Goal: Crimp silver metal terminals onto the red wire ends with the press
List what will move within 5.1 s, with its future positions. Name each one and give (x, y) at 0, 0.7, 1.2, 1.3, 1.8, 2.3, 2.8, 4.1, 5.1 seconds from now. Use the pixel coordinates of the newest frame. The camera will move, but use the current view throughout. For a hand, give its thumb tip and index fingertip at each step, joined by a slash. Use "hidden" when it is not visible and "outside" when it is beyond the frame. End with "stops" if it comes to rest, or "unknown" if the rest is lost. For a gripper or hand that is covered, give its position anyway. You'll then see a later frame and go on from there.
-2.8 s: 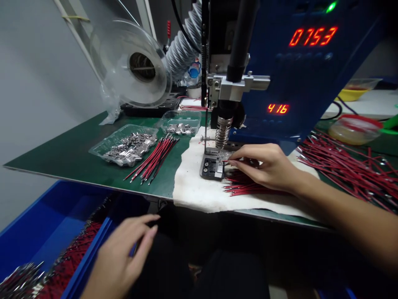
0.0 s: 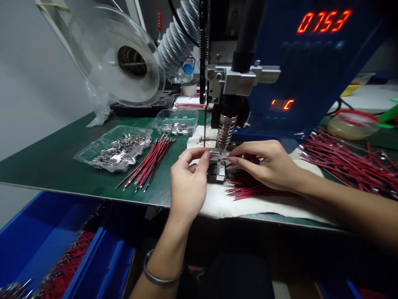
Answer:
silver metal terminal: (211, 155) (213, 156) (214, 156) stops
left hand: (211, 153)/(209, 151) (213, 153)/(210, 153) (215, 154)/(213, 155) (214, 154)/(213, 155) (218, 157)/(217, 156) (218, 156)/(214, 154) (219, 155)/(212, 158) stops

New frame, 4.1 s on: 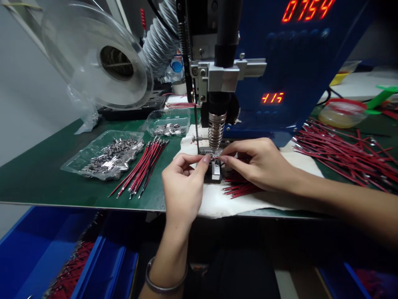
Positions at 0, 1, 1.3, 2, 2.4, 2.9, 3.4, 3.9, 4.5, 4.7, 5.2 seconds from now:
right hand: (224, 160)/(220, 161) (224, 160)/(222, 161) (224, 159)/(221, 161) (225, 160)/(222, 161) (225, 161)/(221, 160) (227, 162)/(224, 161) (228, 161)/(225, 161) (230, 163)/(223, 164) (240, 169)/(230, 164) (254, 167)/(245, 165) (263, 160)/(259, 164)

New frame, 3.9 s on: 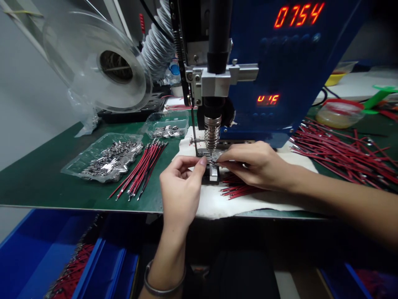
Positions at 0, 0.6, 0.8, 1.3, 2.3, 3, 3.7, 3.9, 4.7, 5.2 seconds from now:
right hand: (227, 165)/(220, 165) (237, 171)/(228, 166) (251, 168)/(242, 166) (260, 161)/(256, 165) (245, 163)/(239, 166) (236, 162)/(230, 163) (234, 166)/(226, 167) (230, 164)/(223, 166) (222, 163)/(216, 163) (224, 164)/(219, 164)

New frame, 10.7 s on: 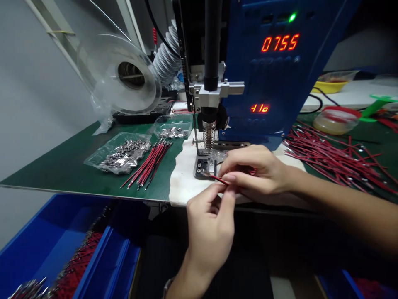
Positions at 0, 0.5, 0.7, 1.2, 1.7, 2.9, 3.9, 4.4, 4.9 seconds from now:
red wire: (229, 184) (153, 157) (151, 159) (148, 165) stops
silver metal terminal: (205, 174) (167, 142) (166, 144) hidden hidden hidden hidden hidden hidden
red wire: hidden hidden hidden hidden (247, 174) (248, 168) (242, 161) (238, 161) (237, 160)
left hand: (229, 189)/(232, 198) (164, 148)/(155, 158) (161, 150)/(150, 158) (134, 140)/(123, 146) (132, 155)/(122, 155) unknown
right hand: (226, 179)/(225, 180) (232, 167)/(240, 168) (233, 168)/(240, 167) (234, 178)/(231, 179) (241, 183)/(239, 181) (239, 174)/(236, 177) (233, 168)/(228, 167) (230, 167)/(226, 165) (229, 165)/(223, 163)

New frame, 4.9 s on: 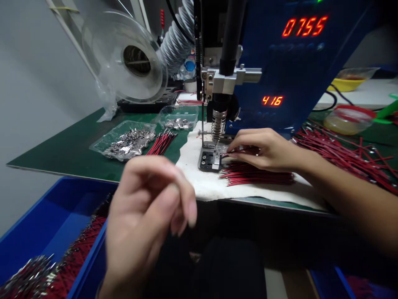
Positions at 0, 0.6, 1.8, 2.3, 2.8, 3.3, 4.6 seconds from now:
red wire: (244, 153) (239, 151) (237, 153) (238, 153) (236, 152) (236, 154) (234, 151)
silver metal terminal: hidden (202, 138) (212, 147) (212, 148) stops
left hand: (183, 177)/(179, 167) (203, 139)/(201, 143) (212, 145)/(206, 147) (213, 145)/(208, 150) stops
right hand: (235, 158)/(229, 155) (229, 153)/(223, 152) (227, 156)/(222, 154) (227, 156)/(222, 153) (225, 154)/(226, 154) (227, 155)/(222, 155) (231, 154)/(224, 151)

